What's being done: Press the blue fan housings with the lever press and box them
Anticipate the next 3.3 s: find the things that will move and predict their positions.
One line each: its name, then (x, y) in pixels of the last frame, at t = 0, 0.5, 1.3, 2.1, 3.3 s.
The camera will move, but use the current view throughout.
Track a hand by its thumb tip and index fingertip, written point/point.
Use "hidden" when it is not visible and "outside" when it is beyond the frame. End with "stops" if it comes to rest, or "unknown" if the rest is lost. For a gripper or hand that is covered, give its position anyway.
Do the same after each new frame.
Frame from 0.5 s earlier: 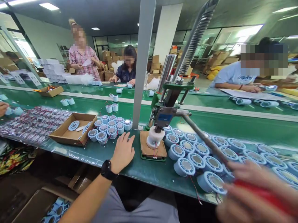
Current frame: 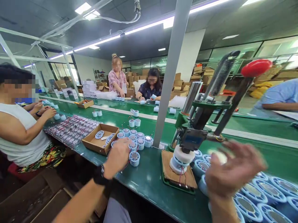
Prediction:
blue fan housing with wires: (179, 164) (167, 172) (153, 148) stops
blue fan housing with wires: (135, 159) (135, 159) (154, 183) (154, 188) (161, 165)
blue slotted ring cover: hidden (101, 133) (140, 174) (158, 181) (167, 164)
left hand: (125, 145)/(130, 140) (104, 126)/(101, 131) (138, 170)/(141, 167) (155, 187)/(157, 163) (172, 172)/(168, 156)
right hand: (207, 149)/(240, 136) (160, 166)/(172, 157) (152, 187)/(149, 179) (160, 191)/(161, 174) (271, 47)/(251, 52)

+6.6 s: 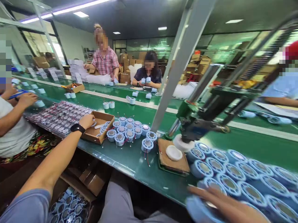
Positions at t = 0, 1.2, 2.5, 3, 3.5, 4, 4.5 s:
press lever with red knob: (256, 90) (256, 90) (256, 90) (232, 84) (277, 188) (250, 83) (256, 87)
blue fan housing with wires: hidden (170, 183) (159, 169) (166, 157) (171, 148) (177, 147) (152, 161)
blue slotted ring cover: (94, 123) (134, 162) (181, 171) hidden hidden hidden hidden
left hand: (96, 120)/(95, 119) (130, 167)/(125, 154) (166, 173)/(164, 157) unknown

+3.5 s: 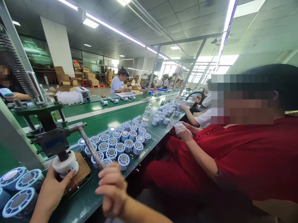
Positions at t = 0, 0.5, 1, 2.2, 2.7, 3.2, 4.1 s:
press lever with red knob: (95, 158) (78, 91) (74, 95) (78, 92) stops
blue fan housing with wires: (68, 170) (69, 166) (38, 220) (38, 201) stops
left hand: (74, 167)/(64, 161) (72, 174)/(60, 163) outside/(36, 210) unknown
right hand: (110, 183)/(98, 186) (54, 52)/(60, 65) (24, 149)/(20, 141) outside outside outside outside/(45, 216)

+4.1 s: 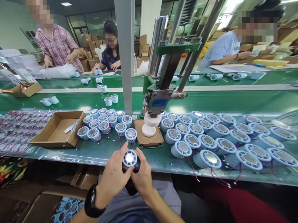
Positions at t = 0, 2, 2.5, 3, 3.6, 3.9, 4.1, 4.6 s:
press lever with red knob: (199, 43) hidden hidden (205, 57) (199, 40) stops
blue fan housing with wires: (131, 135) (131, 135) (131, 135) (131, 135) (131, 135) (129, 136) (127, 137) (123, 139)
blue fan housing with wires: (130, 161) hidden hidden hidden (115, 145) (117, 143) (117, 143) (118, 151)

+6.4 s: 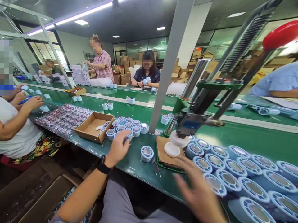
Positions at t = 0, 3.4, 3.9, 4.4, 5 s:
white box cutter: (100, 127) outside outside outside outside
left hand: (125, 139)/(130, 131) outside outside unknown

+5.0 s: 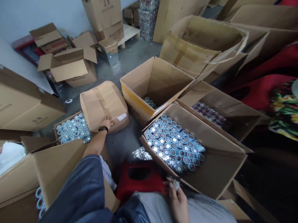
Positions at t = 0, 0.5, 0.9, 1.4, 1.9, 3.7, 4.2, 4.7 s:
white box cutter: (176, 185) (175, 183) (174, 183) (177, 184) (163, 175) (137, 144) (117, 127) (102, 115)
taped cardboard box: (104, 107) (104, 107) (106, 111) (116, 128) (117, 133) (115, 136) (119, 136) (119, 136)
left hand: (112, 123)/(110, 118) (112, 123)/(109, 121) (115, 131)/(112, 128) (123, 158)/(121, 154) (126, 162)/(124, 159) (127, 139)/(125, 139) unknown
right hand: (169, 183)/(166, 179) (169, 181)/(165, 178) (171, 182)/(165, 176) (176, 183)/(168, 176) (159, 178)/(157, 174) (136, 149)/(135, 145) (135, 149)/(134, 139) (138, 148)/(136, 140)

